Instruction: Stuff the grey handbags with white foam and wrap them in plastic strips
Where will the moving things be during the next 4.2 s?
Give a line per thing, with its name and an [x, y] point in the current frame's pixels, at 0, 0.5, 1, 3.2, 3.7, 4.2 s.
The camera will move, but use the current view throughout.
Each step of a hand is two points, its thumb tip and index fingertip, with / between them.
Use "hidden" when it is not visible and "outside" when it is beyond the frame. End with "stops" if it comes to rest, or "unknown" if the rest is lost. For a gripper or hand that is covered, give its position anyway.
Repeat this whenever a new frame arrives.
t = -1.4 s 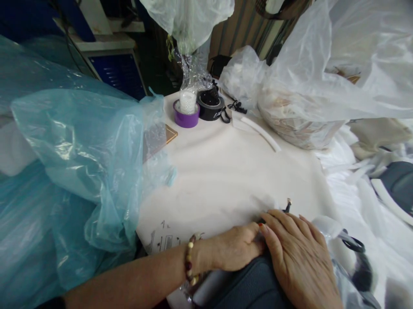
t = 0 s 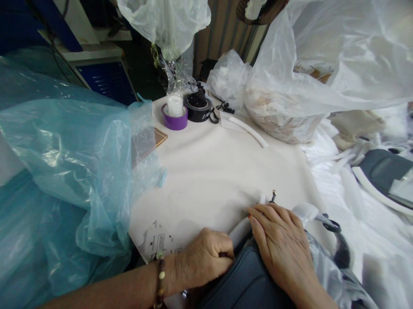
grey handbag with wrapped handles: [258, 283] [264, 284] [268, 298] [286, 286] [276, 280] [271, 278]
left hand: [231, 261]/[228, 271] [241, 267]/[234, 241] [258, 286]/[258, 217] [300, 216]/[283, 210] [295, 210]/[274, 189] [288, 225]/[263, 184]
right hand: [254, 216]/[246, 219] [253, 216]/[247, 221] [252, 217]/[243, 203] unknown

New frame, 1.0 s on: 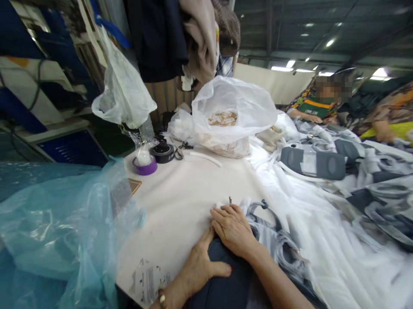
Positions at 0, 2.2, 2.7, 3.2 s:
grey handbag with wrapped handles: [236, 275] [249, 261] [247, 264] [245, 265]
left hand: [228, 268]/[221, 220] [244, 208]/[237, 209] [241, 205]/[232, 196] [239, 216]/[224, 195]

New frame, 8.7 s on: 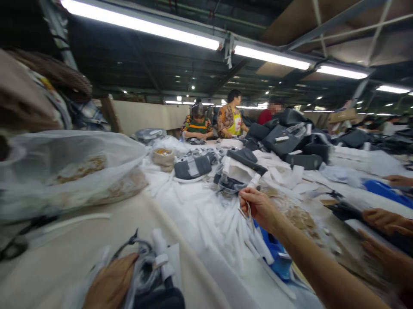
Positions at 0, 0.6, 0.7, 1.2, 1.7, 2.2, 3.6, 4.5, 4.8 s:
brown hang tag with white string: [250, 222] [183, 274] [183, 274] [183, 272] [167, 235] [148, 214] hidden hidden hidden
right hand: [238, 192]/[242, 195] [195, 238]/[195, 235] [200, 244]/[196, 239] [199, 255]/[197, 262] [187, 210]/[188, 211] [156, 211]/[155, 210] [150, 243]/[133, 244] [146, 245]/[133, 250] [146, 237]/[143, 242]

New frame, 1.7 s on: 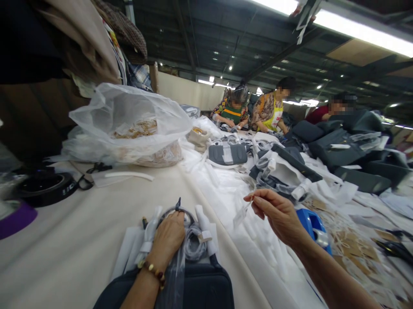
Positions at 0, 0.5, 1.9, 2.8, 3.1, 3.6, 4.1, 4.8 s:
grey handbag with wrapped handles: [176, 279] [176, 270] [174, 267] stops
brown hang tag with white string: [240, 217] [204, 187] hidden hidden hidden [178, 210] stops
left hand: [178, 220]/[184, 219] [176, 218]/[184, 208] [180, 214]/[185, 216] [178, 215]/[182, 217] [176, 210]/[178, 211] [172, 207]/[175, 207] [174, 209]/[175, 209] [175, 211]/[175, 208]
right hand: [255, 198]/[251, 198] [207, 187]/[206, 185] [192, 212]/[176, 208] [189, 213]/[177, 213] [189, 206]/[185, 209] [183, 210]/[176, 210] [185, 209]/[179, 213] [183, 206]/[179, 210]

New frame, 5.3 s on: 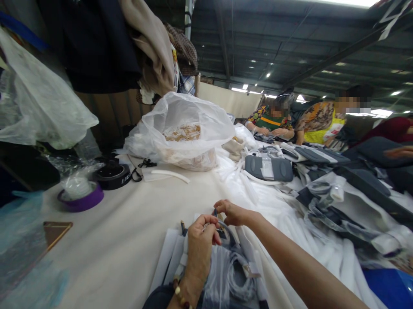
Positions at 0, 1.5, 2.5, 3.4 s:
brown hang tag with white string: [216, 223] [225, 229] [241, 239] [255, 196]
left hand: [214, 225]/[217, 224] [227, 233]/[218, 204] [224, 229]/[224, 225] [227, 241]/[237, 222]
right hand: [223, 226]/[212, 220] [230, 235]/[222, 225] [239, 223]/[239, 215] [241, 199]/[241, 205]

